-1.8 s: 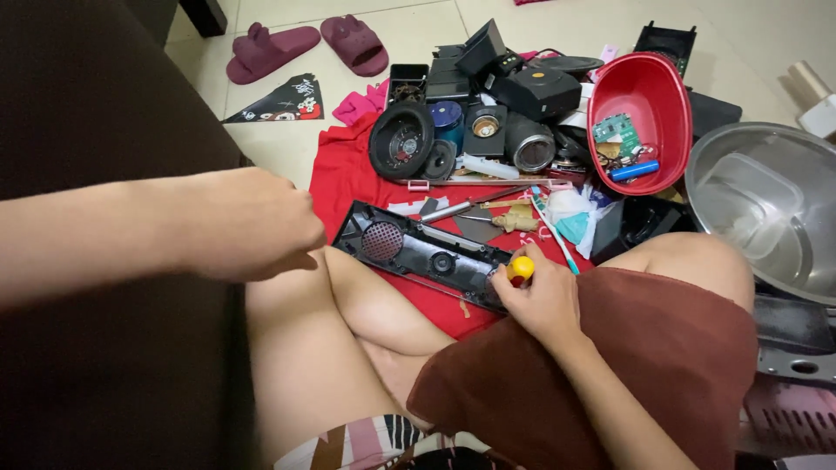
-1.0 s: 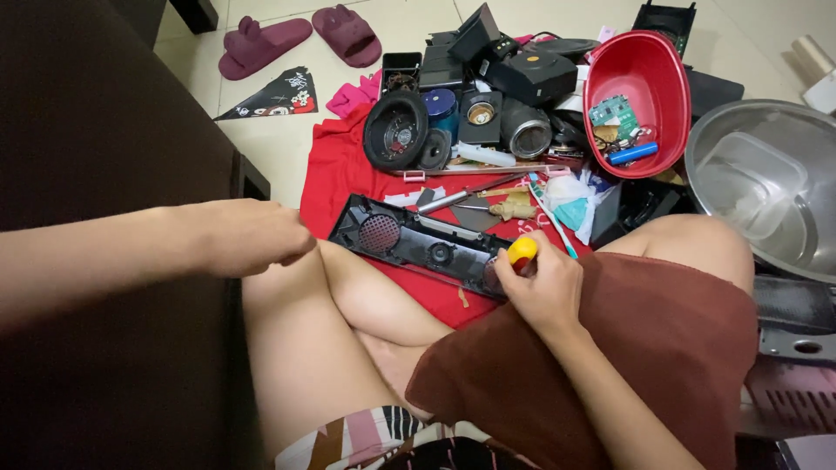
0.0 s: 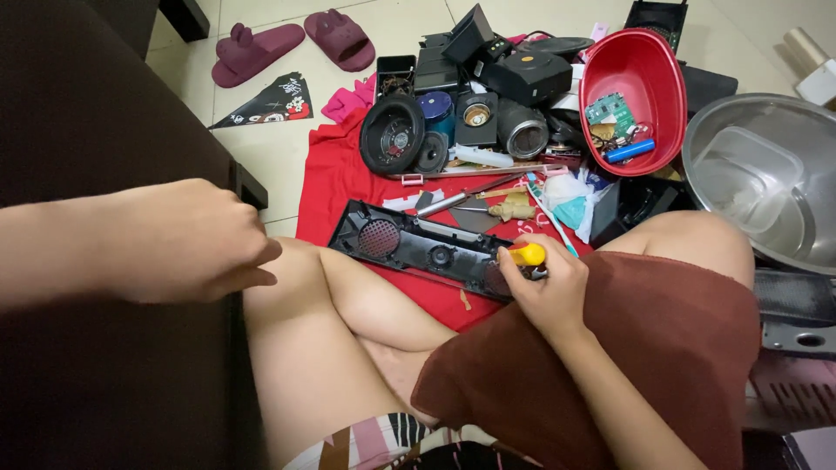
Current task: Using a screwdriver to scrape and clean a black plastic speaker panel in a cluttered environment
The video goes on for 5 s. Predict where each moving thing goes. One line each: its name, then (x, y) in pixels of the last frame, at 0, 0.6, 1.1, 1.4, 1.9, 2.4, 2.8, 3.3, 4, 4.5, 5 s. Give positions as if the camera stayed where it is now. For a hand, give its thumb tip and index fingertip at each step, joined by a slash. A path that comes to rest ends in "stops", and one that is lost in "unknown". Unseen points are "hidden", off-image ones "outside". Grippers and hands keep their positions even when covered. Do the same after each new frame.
yellow and red screwdriver: (521, 256) (505, 249) (463, 259) (473, 268) (465, 283) (465, 283) (465, 284) (483, 264) (480, 274) (509, 253) (562, 211)
left hand: (259, 281)/(231, 267) (351, 276)/(340, 259) (369, 280)/(365, 278) (380, 292)/(376, 281) (383, 294)/(379, 281) (381, 297)/(377, 283) (382, 297)/(381, 281) (390, 288)/(387, 276) (364, 305)/(365, 295) (360, 294)/(353, 286) (350, 264)/(348, 255)
right hand: (506, 254)/(518, 243) (494, 245)/(508, 235) (472, 254)/(477, 232) (488, 245)/(481, 239) (481, 256)/(475, 262) (481, 259)/(475, 263) (483, 260)/(477, 264) (520, 248)/(503, 242) (497, 256)/(489, 256) (540, 223)/(518, 234) (582, 196)/(585, 193)

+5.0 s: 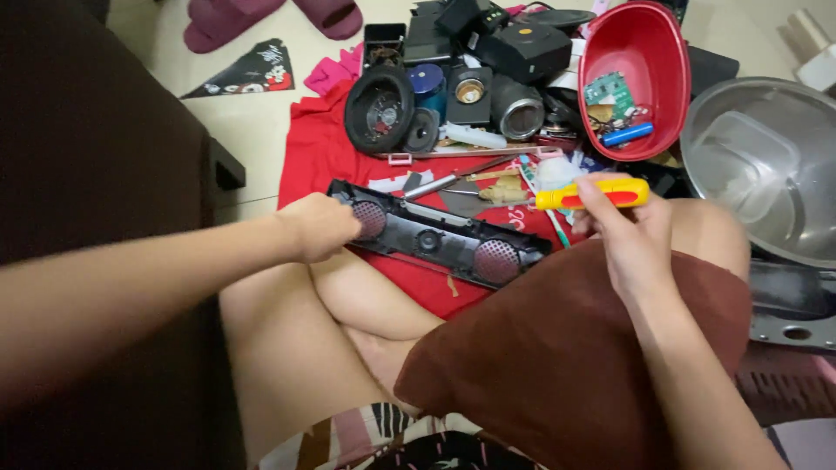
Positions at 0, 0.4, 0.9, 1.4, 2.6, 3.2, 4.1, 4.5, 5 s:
yellow and red screwdriver: (559, 198) (539, 207) (496, 193) (487, 172) (476, 174) (487, 184) (502, 193) stops
left hand: (334, 247)/(333, 238) (423, 237)/(418, 211) (445, 234)/(446, 195) (443, 245)/(444, 200) (437, 252)/(441, 205) (438, 250)/(441, 206) (361, 247)/(356, 237) (271, 252)/(263, 225) (259, 274)/(261, 232)
right hand: (582, 183)/(584, 179) (543, 195)/(552, 196) (492, 186)/(508, 180) (483, 171)/(498, 165) (483, 182)/(474, 174) (484, 164)/(521, 181) (494, 173)/(522, 169) (494, 185)/(519, 182) (500, 180)/(527, 181)

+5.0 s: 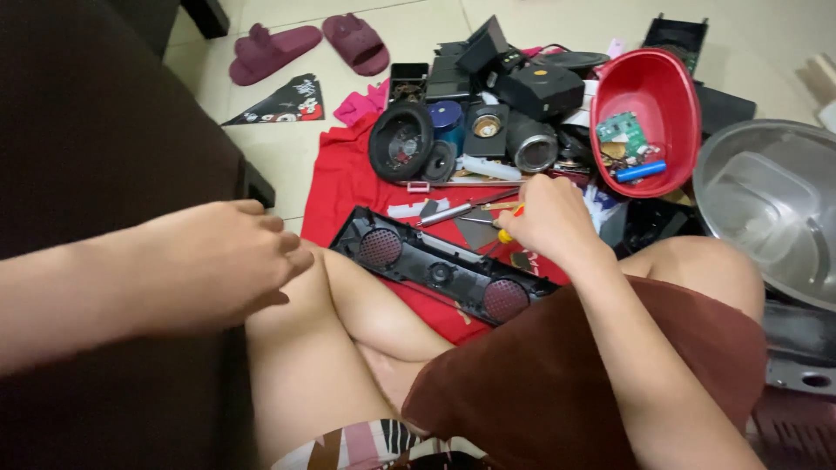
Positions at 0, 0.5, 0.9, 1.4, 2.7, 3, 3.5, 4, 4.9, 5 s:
yellow and red screwdriver: (506, 234) (497, 233) (501, 234) (499, 232) (504, 217) (504, 217) (501, 210) (489, 210) (496, 209) (497, 210)
left hand: (276, 303)/(280, 264) (257, 320)/(259, 288) (255, 331)/(254, 299) (264, 312)/(239, 293) (333, 296)/(320, 280) (364, 277)/(376, 254) (441, 311)/(437, 278) (442, 309)/(439, 285) stops
right hand: (506, 218)/(532, 219) (495, 220)/(520, 214) (502, 221)/(524, 213) (498, 241)/(501, 230) (504, 218)/(519, 191) (505, 211)/(520, 187) (489, 193)/(527, 191) (494, 216)/(489, 204) (501, 211)/(502, 203) (503, 214)/(503, 202)

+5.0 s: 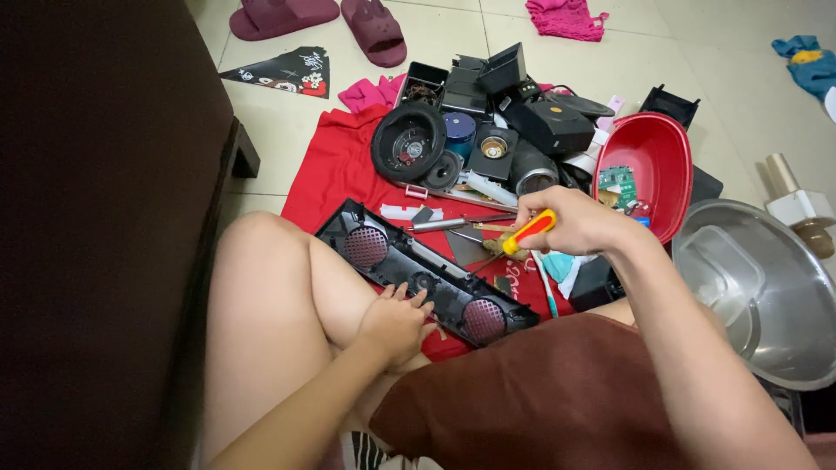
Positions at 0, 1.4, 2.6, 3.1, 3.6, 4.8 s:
yellow and red screwdriver: (517, 239) (515, 261) (518, 256) (517, 248) (513, 251) (521, 246)
left hand: (433, 326)/(430, 304) (341, 297)/(307, 279) (358, 318)/(343, 294) (362, 314)/(350, 292) (308, 292)/(286, 269) (376, 276)/(428, 238)
right hand: (524, 244)/(524, 232) (514, 278)/(515, 262) (515, 231)/(539, 243) (508, 223)/(525, 231) (509, 251)/(509, 243) (513, 249)/(527, 231)

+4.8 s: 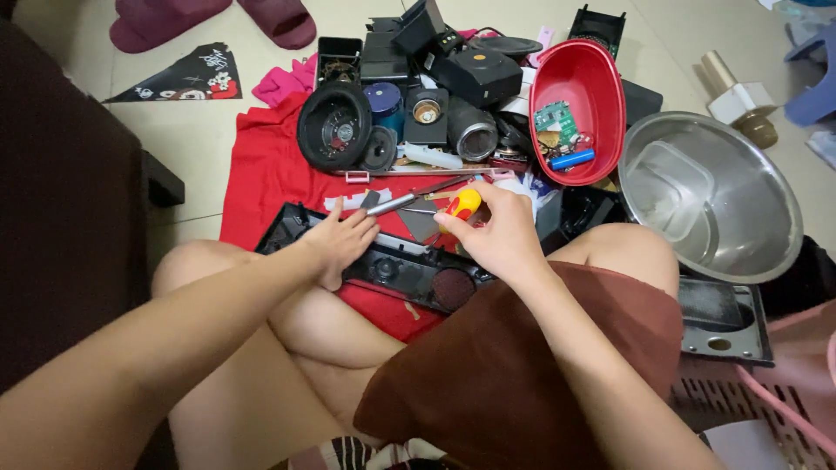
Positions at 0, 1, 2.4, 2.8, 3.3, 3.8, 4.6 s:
yellow and red screwdriver: (451, 215) (373, 235) (372, 228) (376, 232) (358, 257) (350, 272) (399, 228)
long black plastic speaker panel: (385, 265) (288, 348) (302, 345) (312, 339) (281, 330) (298, 380) (351, 342)
left hand: (327, 277)/(373, 225) (299, 385)/(254, 301) (221, 423)/(259, 386) (262, 362)/(274, 344) (156, 373)/(213, 344) (205, 344)/(203, 319) (343, 351)/(331, 301)
right hand: (442, 220)/(454, 198) (382, 215)/(385, 202) (373, 218)/(383, 197) (379, 224)/(387, 213) (357, 260)/(355, 231) (351, 274)/(353, 250) (405, 223)/(413, 217)

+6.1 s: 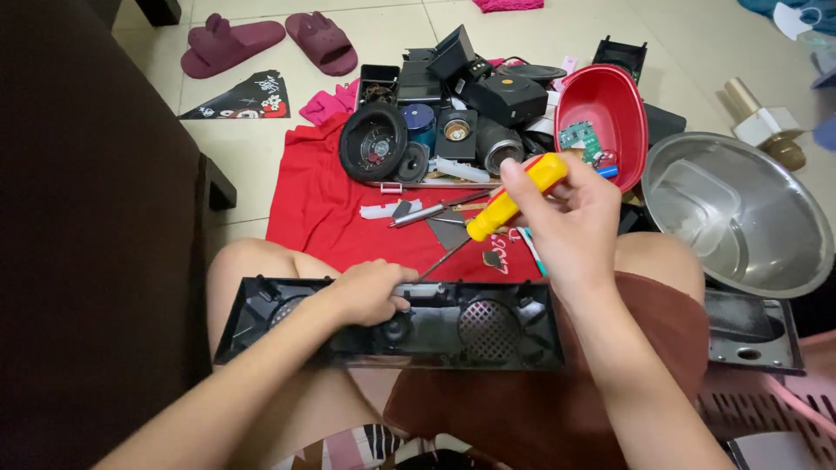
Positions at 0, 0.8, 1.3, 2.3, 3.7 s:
yellow and red screwdriver: (494, 215) (478, 239) (470, 244) (487, 257) (484, 257)
long black plastic speaker panel: (392, 326) (397, 352) (401, 350) (421, 355) (421, 355)
left hand: (405, 312)/(414, 289) (447, 310)/(451, 300) (447, 313)/(453, 304) (293, 345)/(300, 314) (344, 365)/(335, 336)
right hand: (507, 168)/(519, 162) (456, 198)/(473, 181) (449, 224)/(460, 199) (479, 231)/(490, 227) (484, 228)/(491, 221)

